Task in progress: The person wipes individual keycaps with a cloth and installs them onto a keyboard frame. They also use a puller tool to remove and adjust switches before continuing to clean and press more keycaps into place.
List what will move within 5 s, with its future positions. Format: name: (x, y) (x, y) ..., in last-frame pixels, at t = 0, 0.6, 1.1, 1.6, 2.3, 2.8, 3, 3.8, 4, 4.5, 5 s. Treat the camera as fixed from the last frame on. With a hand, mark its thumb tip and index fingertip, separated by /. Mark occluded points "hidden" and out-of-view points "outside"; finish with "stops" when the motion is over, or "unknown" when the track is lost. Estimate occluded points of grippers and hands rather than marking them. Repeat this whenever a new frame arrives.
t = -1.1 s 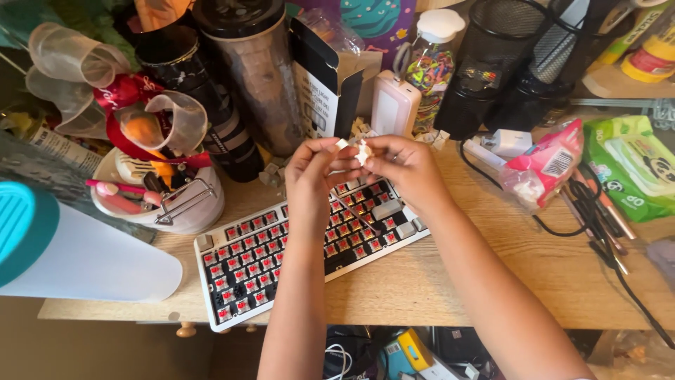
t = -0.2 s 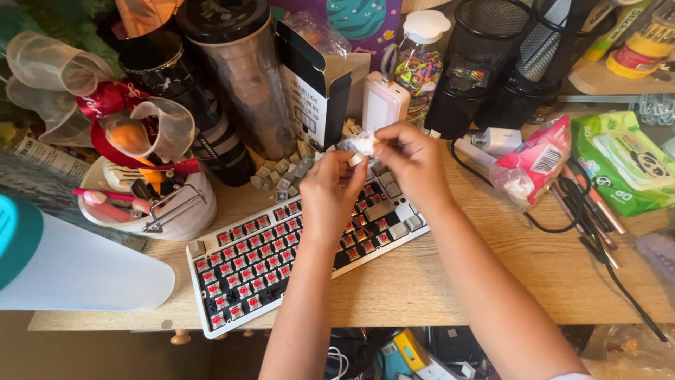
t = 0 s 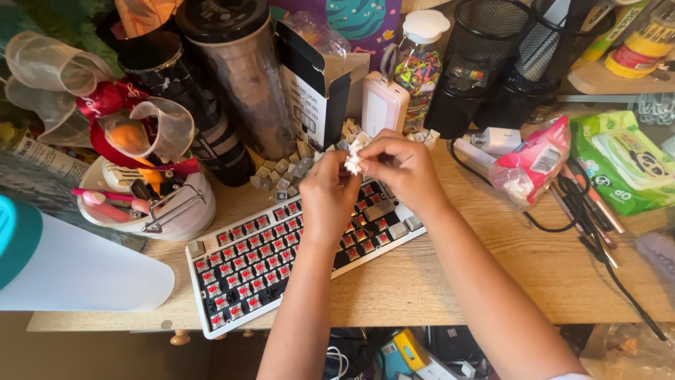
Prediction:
crumpled white wipe: (355, 155) (358, 151) (365, 148) (356, 151) (358, 148) (362, 147) (358, 148) (351, 153) (358, 148) (366, 152) (368, 142)
small white keycap: (354, 163) (350, 172) (359, 161) hidden hidden (352, 158) (355, 167) (349, 155) (347, 152) (352, 141) (348, 149)
left hand: (358, 166)/(348, 159) (355, 170)/(347, 164) (357, 165)/(350, 166) (350, 163)/(347, 155) (358, 163)/(349, 157) (358, 161)/(350, 152) (361, 167)/(357, 167) (340, 155)/(351, 145) (349, 157)/(358, 143) (357, 164)/(361, 153) (339, 152)/(337, 150)
right hand: (362, 168)/(361, 161) (359, 172)/(363, 170) (371, 154)/(373, 151) (364, 160)/(364, 156) (367, 156)/(372, 152) (369, 154)/(369, 146) (365, 161)/(364, 154) (359, 161)/(359, 159) (365, 153)/(364, 152) (369, 147)/(370, 144) (376, 141)/(375, 135)

